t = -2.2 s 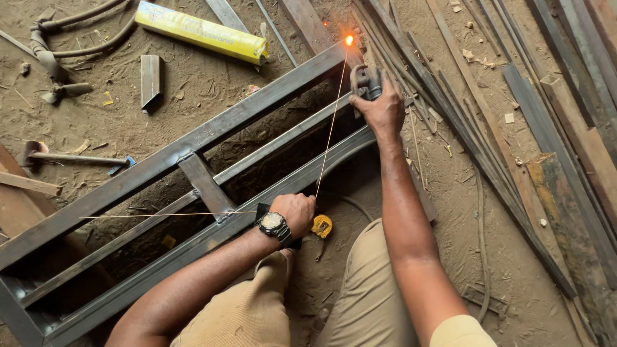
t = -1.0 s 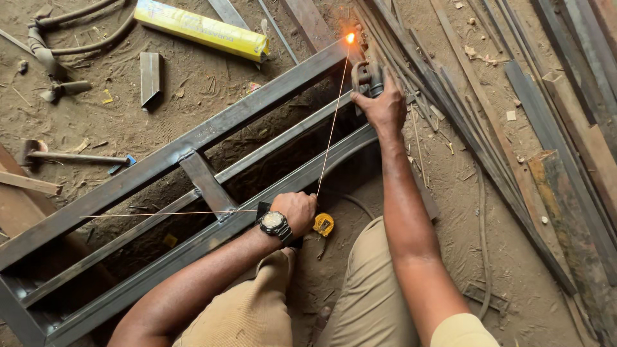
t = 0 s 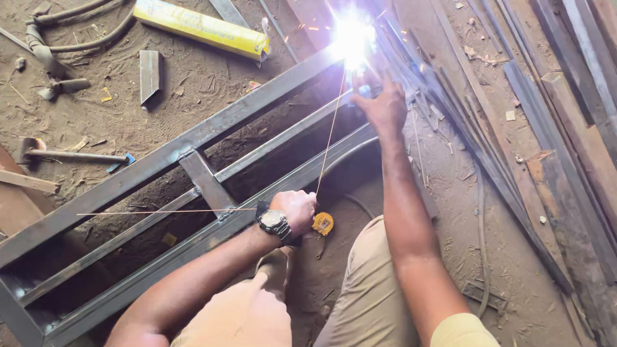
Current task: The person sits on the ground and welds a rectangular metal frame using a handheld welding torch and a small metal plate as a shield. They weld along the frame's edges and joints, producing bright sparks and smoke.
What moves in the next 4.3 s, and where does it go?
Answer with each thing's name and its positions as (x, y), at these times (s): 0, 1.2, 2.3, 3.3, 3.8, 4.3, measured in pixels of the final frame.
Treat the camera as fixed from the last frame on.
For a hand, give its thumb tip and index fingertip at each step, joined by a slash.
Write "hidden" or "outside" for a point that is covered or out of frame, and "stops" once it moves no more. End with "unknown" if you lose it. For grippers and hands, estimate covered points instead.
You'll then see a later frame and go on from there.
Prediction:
right hand: (352, 97)/(386, 68) (348, 101)/(380, 68) (348, 100)/(383, 71) (349, 99)/(378, 78) (350, 102)/(381, 75) (352, 97)/(383, 74)

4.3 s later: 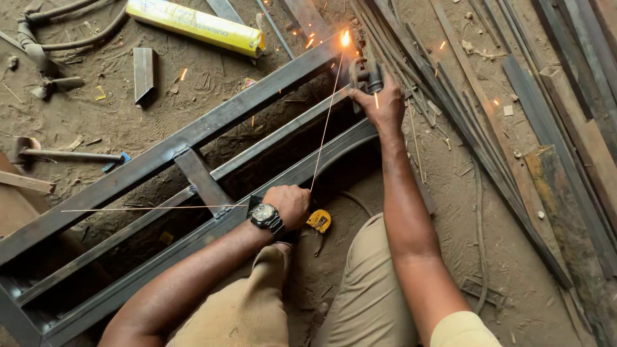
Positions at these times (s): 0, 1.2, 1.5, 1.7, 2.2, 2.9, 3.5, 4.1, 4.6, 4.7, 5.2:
right hand: (348, 94)/(380, 71) (348, 94)/(375, 71) (348, 98)/(370, 83) (348, 98)/(371, 82) (348, 100)/(381, 72) (349, 99)/(371, 86) (350, 103)/(379, 75) (350, 101)/(368, 82) (350, 103)/(377, 74) (349, 101)/(379, 71) (351, 99)/(372, 84)

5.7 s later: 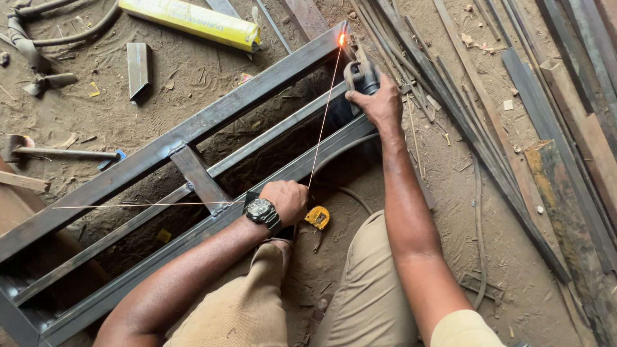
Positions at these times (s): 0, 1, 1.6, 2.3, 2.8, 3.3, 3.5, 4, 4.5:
welding electrode holder (torch): (362, 74) (360, 75) (366, 74) (374, 82) (380, 88) (472, 127) (480, 139) (461, 162) (446, 190)
long bent copper filler wire: (309, 184) (309, 185) (297, 191) (259, 159) (144, 209) (179, 161) (188, 158) (180, 166) (183, 117)
small dark shield plate: (251, 198) (249, 199) (228, 213) (191, 202) (167, 195) (188, 206) (184, 201) (169, 212) (210, 63)
left hand: (300, 201)/(297, 204) (299, 204)/(297, 206) (294, 200)/(287, 208) (262, 167)/(259, 173) (210, 161)/(212, 162) (182, 165)/(178, 167) (189, 161)/(177, 161) (163, 162)/(153, 158) (257, 53)/(255, 59)
right hand: (346, 96)/(376, 69) (345, 99)/(369, 71) (351, 92)/(369, 73) (354, 91)/(376, 77) (374, 102)/(372, 97) (472, 140)/(464, 130) (465, 158)/(482, 159) (454, 179)/(466, 180) (436, 187)/(454, 198)

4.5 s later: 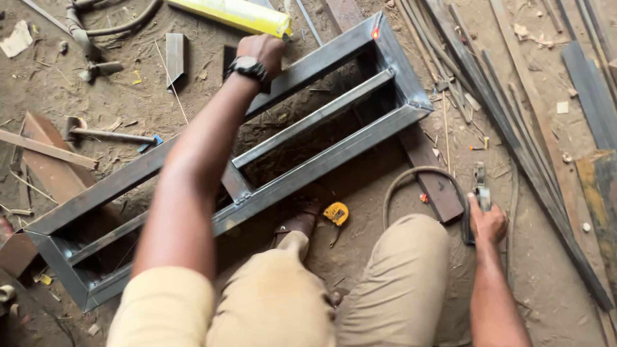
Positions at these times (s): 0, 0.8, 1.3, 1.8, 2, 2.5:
welding electrode holder (torch): (479, 198) (471, 205) (465, 205) (469, 206) (470, 209) (466, 211)
small dark shield plate: (230, 62) (261, 39) (240, 27) (256, 45) (246, 43) (228, 42)
yellow welding electrode box: (229, 12) (215, 0) (204, 1) (214, 4) outside outside
left hand: (276, 50)/(275, 57) (297, 36)/(289, 38) (279, 36)/(273, 34) (294, 51)/(300, 51) (289, 48)/(298, 46) (276, 47)/(277, 42)
right hand: (468, 194)/(489, 206) (452, 206)/(482, 213) (447, 206)/(475, 213) (451, 208)/(478, 216) (454, 211)/(479, 220) (451, 213)/(474, 220)

